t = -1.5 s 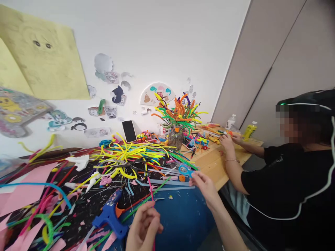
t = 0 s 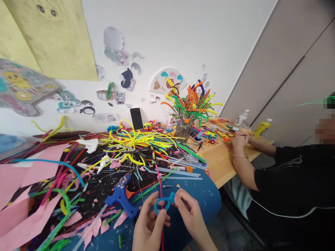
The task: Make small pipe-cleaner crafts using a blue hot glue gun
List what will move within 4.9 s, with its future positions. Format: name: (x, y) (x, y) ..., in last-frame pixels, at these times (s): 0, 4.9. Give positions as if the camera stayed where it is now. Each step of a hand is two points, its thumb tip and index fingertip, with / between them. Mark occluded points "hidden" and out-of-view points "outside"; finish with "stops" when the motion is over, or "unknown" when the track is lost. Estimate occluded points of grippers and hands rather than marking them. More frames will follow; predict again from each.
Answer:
right hand: (176, 194)/(177, 208) (171, 139)/(171, 139)

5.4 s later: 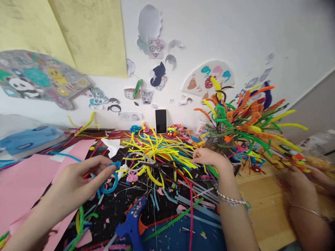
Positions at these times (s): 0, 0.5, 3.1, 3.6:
small blue looped pipe-cleaner craft: (109, 180) (110, 177) (116, 213) (116, 213)
green pipe-cleaner hoop: (80, 227) (80, 227) hidden outside
small pink paper piece: hidden hidden (133, 142) (115, 154)
left hand: (115, 169)/(110, 172) (111, 166)/(108, 174) (134, 138)/(131, 131) (123, 135)/(118, 123)
right hand: (191, 159)/(193, 159) (178, 172)/(180, 175) unknown

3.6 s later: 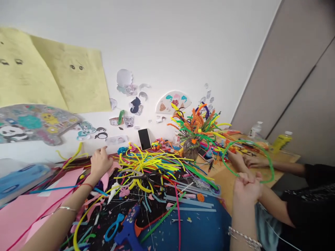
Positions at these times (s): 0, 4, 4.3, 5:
green pipe-cleaner hoop: (248, 162) (75, 204) stops
small pink paper piece: (107, 174) (72, 186) stops
right hand: (259, 167)/(254, 164) (175, 184)/(172, 183) (174, 177)/(171, 178) (160, 159)/(161, 155)

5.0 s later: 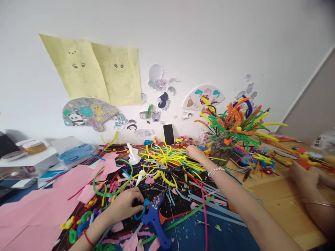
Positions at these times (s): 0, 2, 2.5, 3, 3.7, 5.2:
small blue looped pipe-cleaner craft: (141, 210) (177, 238) (186, 244) outside outside outside
left hand: (140, 205)/(142, 205) outside/(179, 241) outside outside outside outside

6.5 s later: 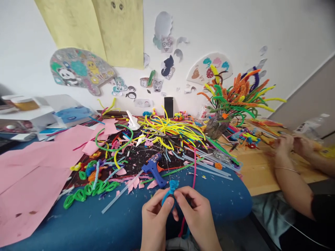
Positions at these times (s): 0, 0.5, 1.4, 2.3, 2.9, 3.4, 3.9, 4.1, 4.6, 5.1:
small blue looped pipe-cleaner craft: (171, 191) (158, 200) (129, 195) (138, 206) (145, 213) (147, 190) (151, 200) (146, 191) (144, 183) (142, 184)
blue hot glue gun: (153, 168) (153, 168) (158, 159) (169, 162) (178, 161) (176, 183) (182, 191) (183, 193) (177, 197) (175, 197)
long blue pipe cleaner: (187, 234) hidden hidden outside outside (145, 237) (136, 235) (133, 232) hidden hidden
left hand: (174, 196)/(176, 193) (161, 198)/(162, 200) (133, 192)/(129, 190) outside (146, 209)/(144, 219) (145, 188)/(144, 184) (146, 190)/(146, 205) (141, 188)/(141, 202) (134, 188)/(135, 190) (132, 192)/(133, 192)
right hand: (174, 191)/(173, 203) (162, 199)/(160, 215) (159, 167)/(160, 161) (168, 165)/(162, 164) (167, 169)/(167, 166) (158, 189)/(157, 187) unknown

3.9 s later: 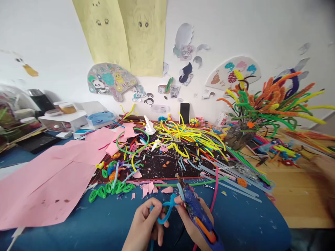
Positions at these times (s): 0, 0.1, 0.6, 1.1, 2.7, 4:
small blue looped pipe-cleaner craft: (167, 208) (162, 198) (160, 190) (157, 190) (93, 177) (139, 192)
blue hot glue gun: (200, 205) (201, 208) (193, 210) (191, 210) (188, 169) (161, 171)
long blue pipe cleaner: (152, 243) (148, 239) hidden hidden (125, 237) hidden
left hand: (163, 198)/(161, 213) (157, 194)/(156, 208) (150, 193)/(150, 195) (148, 197)/(149, 197) (88, 179)/(84, 180) (128, 204)/(126, 199)

